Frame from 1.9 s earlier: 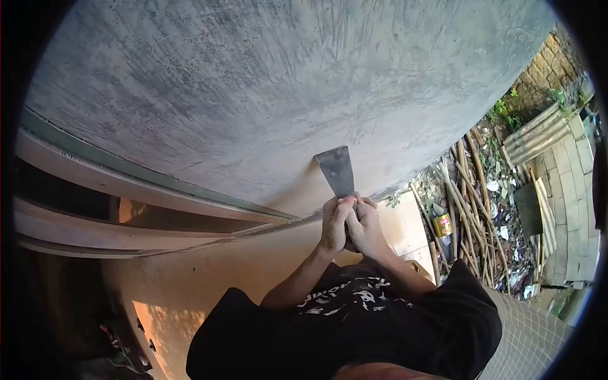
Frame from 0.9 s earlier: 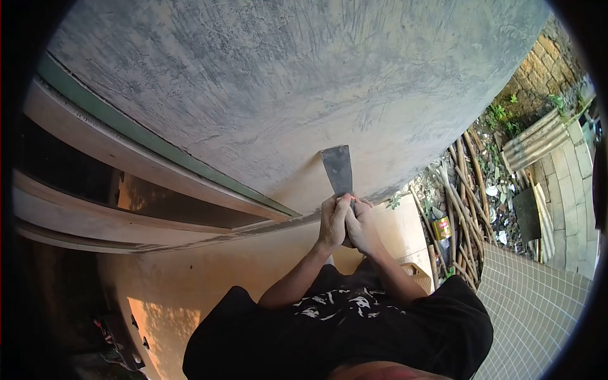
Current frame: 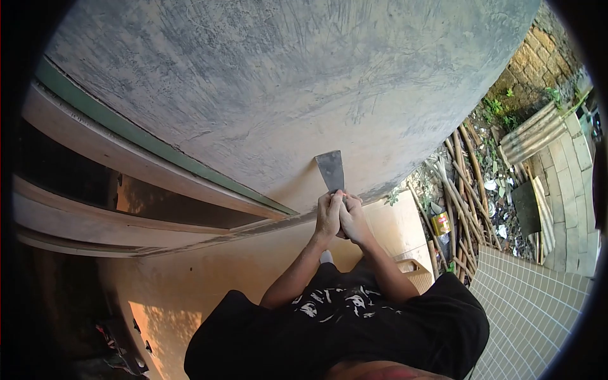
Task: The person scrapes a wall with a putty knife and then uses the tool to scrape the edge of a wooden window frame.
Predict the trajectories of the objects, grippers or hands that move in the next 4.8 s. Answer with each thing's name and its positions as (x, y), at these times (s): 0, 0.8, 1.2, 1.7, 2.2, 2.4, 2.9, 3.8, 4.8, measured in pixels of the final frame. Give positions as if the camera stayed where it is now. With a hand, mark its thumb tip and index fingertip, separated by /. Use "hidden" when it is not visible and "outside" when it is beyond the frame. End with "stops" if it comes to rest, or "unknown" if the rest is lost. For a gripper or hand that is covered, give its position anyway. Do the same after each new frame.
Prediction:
metal putty knife with red and black handle: (335, 186) (334, 183) (334, 188) (334, 188) (327, 175) (329, 179) (332, 188) (327, 182) (331, 191)
left hand: (338, 192)/(346, 202) (336, 187)/(345, 196) (337, 191)/(346, 201) (337, 192)/(346, 203) (330, 179)/(340, 188) (332, 182)/(341, 194) (334, 193)/(342, 207) (330, 186)/(340, 198) (332, 195)/(343, 206)
right hand: (336, 200)/(334, 207) (333, 199)/(332, 203) (334, 205)/(333, 209) (336, 203)/(333, 209) (327, 189)/(326, 194) (331, 195)/(330, 195) (332, 203)/(332, 207) (328, 198)/(327, 202) (332, 205)/(331, 204)

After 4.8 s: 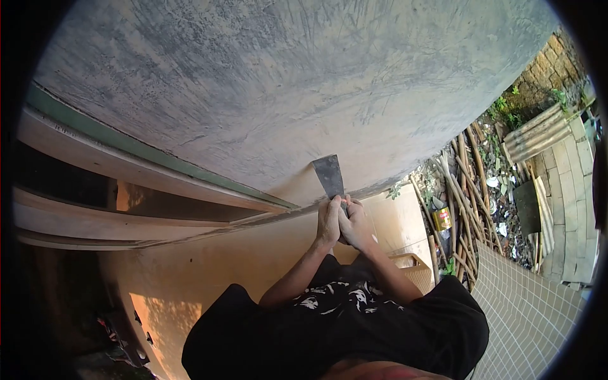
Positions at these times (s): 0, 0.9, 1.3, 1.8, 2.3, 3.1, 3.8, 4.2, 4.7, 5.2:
metal putty knife with red and black handle: (334, 192) (322, 185) (328, 195) (335, 201) (317, 201) (327, 197) (332, 192) (332, 193) (320, 179) (287, 217)
left hand: (335, 196)/(346, 208) (323, 187)/(334, 197) (328, 199)/(337, 211) (318, 214)/(337, 204) (308, 219)/(329, 207) (319, 209)/(335, 205) (324, 205)/(341, 200) (325, 207)/(342, 202) (307, 193)/(329, 190) (278, 234)/(295, 217)
right hand: (335, 207)/(334, 205) (322, 198)/(322, 200) (328, 211)/(326, 213) (337, 211)/(335, 218) (316, 209)/(310, 215) (326, 202)/(322, 211) (334, 198)/(330, 209) (332, 200)/(331, 214) (319, 188)/(308, 198) (281, 214)/(279, 219)

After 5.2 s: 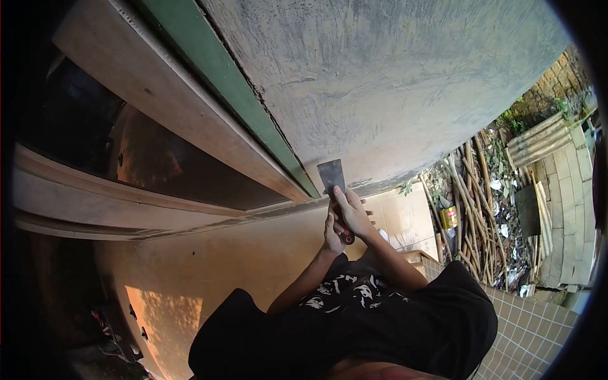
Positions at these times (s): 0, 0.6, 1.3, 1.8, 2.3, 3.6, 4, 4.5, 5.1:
metal putty knife with red and black handle: (337, 195) (323, 194) (324, 191) (327, 193) (332, 191) (334, 189) (333, 186) (331, 180) (331, 190)
left hand: (324, 213)/(340, 197) (325, 211)/(333, 227) (322, 207)/(334, 222) (324, 206)/(336, 223) (329, 199)/(342, 213) (331, 196)/(342, 214) (331, 194)/(342, 212) (336, 188)/(344, 207) (333, 199)/(340, 217)
right hand: (336, 189)/(331, 195) (314, 176)/(315, 180) (315, 170)/(318, 181) (317, 171)/(320, 183) (322, 166)/(325, 181) (327, 167)/(329, 182) (324, 164)/(327, 178) (319, 157)/(323, 172) (321, 167)/(324, 181)

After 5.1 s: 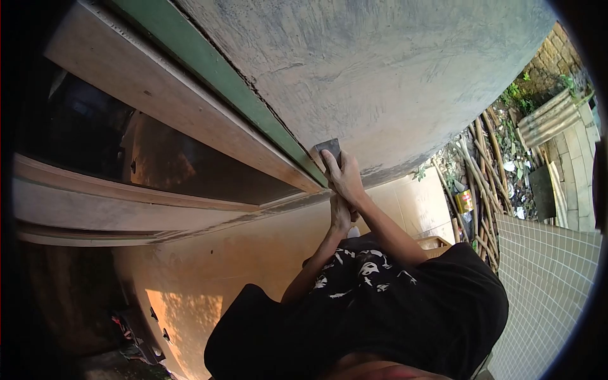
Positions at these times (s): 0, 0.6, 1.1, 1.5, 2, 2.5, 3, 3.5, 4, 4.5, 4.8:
metal putty knife with red and black handle: (338, 176) (337, 177) (339, 175) (335, 168) (341, 174) (342, 165) (359, 179) (433, 163) (491, 134) (495, 127) (489, 128)
left hand: (342, 185)/(349, 203) (336, 186)/(345, 206) (340, 184)/(349, 202) (337, 177)/(349, 189) (343, 183)/(355, 197) (343, 173)/(357, 182) (345, 181)/(361, 211) (394, 193)/(413, 204) (485, 147)/(485, 143) (490, 109)/(496, 117) (487, 111)/(491, 118)
right hand: (325, 153)/(330, 167) (324, 150)/(328, 166) (325, 149)/(330, 165) (320, 146)/(326, 159) (327, 150)/(331, 165) (333, 144)/(336, 158) (361, 198)/(358, 191) (427, 179)/(423, 179) (498, 144)/(489, 147) (498, 132)/(494, 146) (492, 132)/(485, 140)

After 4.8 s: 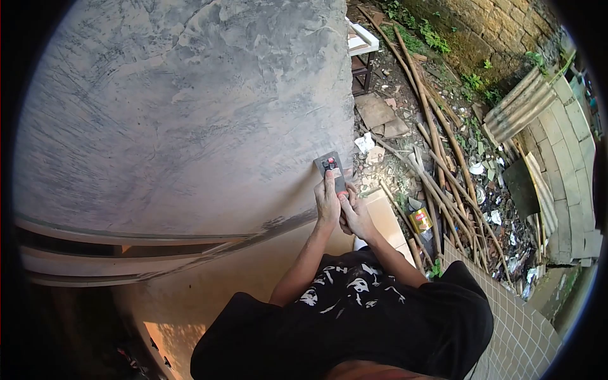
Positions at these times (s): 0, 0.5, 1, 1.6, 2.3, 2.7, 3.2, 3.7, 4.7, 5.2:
left hand: (327, 172)/(348, 172) (318, 161)/(344, 161) (336, 172)/(359, 178) (333, 175)/(356, 191) (332, 171)/(357, 183) (335, 171)/(355, 183) (335, 174)/(357, 190) (338, 174)/(356, 186) (338, 175)/(355, 185) (339, 198)/(355, 198)
right hand: (342, 194)/(338, 204) (336, 189)/(334, 200) (348, 191)/(344, 206) (345, 188)/(343, 189) (342, 192)/(339, 204) (342, 188)/(339, 195) (344, 195)/(343, 205) (345, 192)/(345, 195) stops

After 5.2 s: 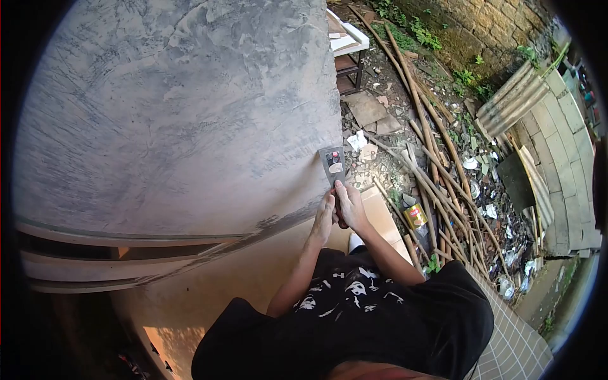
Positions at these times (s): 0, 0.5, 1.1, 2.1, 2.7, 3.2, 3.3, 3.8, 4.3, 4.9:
metal putty knife with red and black handle: (337, 180) (331, 197) (337, 197) (343, 189) (340, 187) (342, 190) (336, 180) (332, 188) (334, 191) (333, 194)
left hand: (329, 192)/(346, 193) (331, 216)/(342, 218) (333, 207)/(343, 222) (335, 196)/(350, 213) (335, 196)/(350, 212) (337, 196)/(350, 214) (329, 190)/(344, 206) (326, 195)/(339, 210) (329, 196)/(341, 212) (329, 203)/(342, 218)
right hand: (339, 182)/(333, 194) (323, 175)/(321, 184) (324, 167)/(327, 175) (327, 155)/(331, 169) (323, 157)/(326, 170) (326, 158)/(330, 170) (322, 153)/(327, 166) (313, 158)/(317, 172) (317, 161)/(322, 177) (317, 163)/(324, 179)

